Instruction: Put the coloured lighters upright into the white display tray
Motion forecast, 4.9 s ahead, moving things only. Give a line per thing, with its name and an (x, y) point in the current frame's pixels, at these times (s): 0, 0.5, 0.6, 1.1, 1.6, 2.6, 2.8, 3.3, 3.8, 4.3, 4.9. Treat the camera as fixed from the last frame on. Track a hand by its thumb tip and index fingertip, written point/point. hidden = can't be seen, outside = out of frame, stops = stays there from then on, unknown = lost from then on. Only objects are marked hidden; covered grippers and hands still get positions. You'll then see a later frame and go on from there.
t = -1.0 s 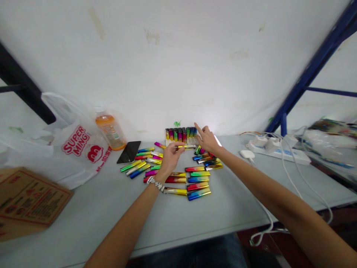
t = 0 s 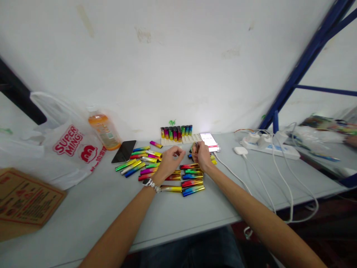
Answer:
silver and gold lighter: (197, 148) (200, 147) (200, 147) (200, 138) (195, 129) stops
red and gold lighter: (190, 167) (189, 164) (188, 164) (187, 161) (186, 161) (184, 156) (182, 150) (189, 149) (198, 150) (201, 147) (206, 134)
left hand: (185, 152)/(184, 156) (192, 165)/(191, 165) (191, 164)/(191, 165) (183, 165)/(189, 161) (183, 165)/(188, 161) (183, 158)/(184, 158) (184, 152)/(184, 146) (190, 152)/(183, 141) (187, 152)/(186, 151) (188, 152)/(187, 152) (190, 155)/(193, 152)
right hand: (197, 141)/(196, 151) (199, 140)/(197, 150) (200, 140)/(198, 149) (197, 133)/(198, 133) (195, 128)/(194, 127) (195, 134)/(194, 124) (187, 139)/(186, 143) (189, 139)/(190, 158) (200, 137)/(199, 156) (203, 136)/(196, 149) (205, 133)/(205, 127)

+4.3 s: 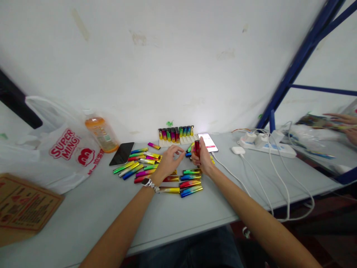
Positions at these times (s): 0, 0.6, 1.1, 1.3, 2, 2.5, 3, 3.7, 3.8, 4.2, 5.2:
red and gold lighter: (197, 148) (202, 134) (196, 129) stops
blue and gold lighter: (188, 155) (192, 154) (187, 155) (186, 153) (178, 147) (179, 147) (195, 149) (193, 151) (194, 151) (189, 149) (179, 133)
green and gold lighter: (190, 148) (190, 148) (190, 148) (190, 148) (190, 148) (190, 148) (190, 148) (184, 151) (186, 150) (182, 155) (182, 156)
left hand: (184, 153)/(184, 153) (187, 156)/(191, 153) (183, 157)/(186, 156) (184, 155)/(185, 154) (183, 148)/(181, 146) (184, 148)/(181, 145) (180, 151)/(180, 151) (185, 162)/(189, 156) (185, 162)/(188, 157) (181, 159)/(184, 155) (177, 160)/(182, 157)
right hand: (199, 137)/(192, 150) (202, 133)/(201, 128) (195, 129)/(194, 128) (195, 127)/(194, 127) (196, 133)/(194, 125) (183, 139)/(179, 154) (187, 145)/(190, 156) (186, 147)/(188, 156) (187, 148)/(189, 156) (183, 148)/(187, 150) (179, 132)/(178, 131)

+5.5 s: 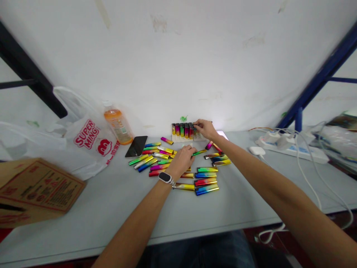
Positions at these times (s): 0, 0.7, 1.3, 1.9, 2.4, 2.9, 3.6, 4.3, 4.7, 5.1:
green and gold lighter: (199, 152) (198, 144) (214, 147) (217, 147) (215, 143) (205, 129) (202, 129) (207, 128) stops
magenta and gold lighter: (209, 145) (209, 145) (209, 145) (209, 145) (209, 145) (209, 145) (209, 145) (210, 145) (206, 138) (215, 143)
left hand: (193, 156)/(198, 153) (199, 146)/(198, 141) (196, 146)/(196, 141) (197, 150)/(198, 151) (198, 153)/(199, 155) (198, 153)/(199, 155) (198, 153)/(199, 155) (200, 150)/(200, 151) (195, 142)/(196, 144) (201, 151)/(202, 152)
right hand: (194, 126)/(192, 126) (198, 135)/(194, 143) (201, 141)/(205, 154) (203, 142)/(206, 152) (201, 140)/(204, 142) (203, 129)/(201, 125) (201, 126)/(199, 123) (212, 148)/(208, 145) (205, 136)/(204, 136) (210, 138)/(212, 148)

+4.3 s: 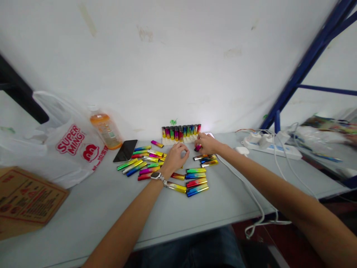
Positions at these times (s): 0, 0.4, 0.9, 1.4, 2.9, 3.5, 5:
magenta and gold lighter: (199, 147) (193, 141) (201, 145) (202, 146) (194, 129) (193, 130) (197, 130)
red and gold lighter: hidden (178, 165) (178, 164) (178, 163) (180, 153) (181, 154) (203, 146)
left hand: (188, 152)/(189, 154) (182, 145)/(184, 146) (188, 153)/(189, 154) (181, 165)/(180, 164) (186, 154)/(184, 152) (183, 155)/(181, 153) (190, 156)/(189, 159)
right hand: (201, 150)/(196, 147) (191, 138)/(191, 139) (196, 140)/(198, 149) (196, 144)/(199, 153) (194, 129)/(194, 126) (193, 128)/(192, 128) (197, 142)/(199, 152)

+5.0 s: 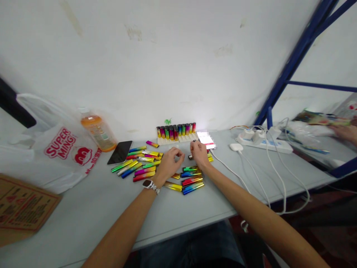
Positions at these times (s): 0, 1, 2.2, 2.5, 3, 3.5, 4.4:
red and gold lighter: (196, 144) (193, 144) (193, 127) (191, 129) (194, 129) stops
blue and gold lighter: (193, 188) (193, 188) (193, 188) (193, 188) (193, 188) (193, 188) (187, 164)
left hand: (183, 155)/(183, 158) (183, 156)/(183, 159) (190, 156)/(192, 155) (188, 156)/(191, 155) (202, 158)/(199, 149) (195, 159)/(194, 150) (175, 150)/(178, 148)
right hand: (190, 141)/(192, 150) (185, 143)/(189, 146) (191, 128)/(190, 127) (190, 127)/(189, 127) (196, 129)/(196, 123) (195, 147)/(192, 147) (184, 147)/(182, 143)

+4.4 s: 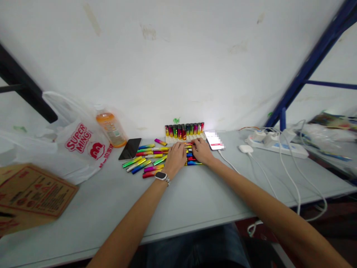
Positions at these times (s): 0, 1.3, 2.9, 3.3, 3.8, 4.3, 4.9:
blue and gold lighter: hidden (192, 146) (198, 144) (198, 138) (188, 131) stops
right hand: (193, 145)/(191, 142) (191, 144)/(191, 140) (198, 141)/(200, 141) (201, 135)/(204, 134) (189, 129)/(187, 129) (188, 132)/(186, 125) (192, 136)/(191, 135)

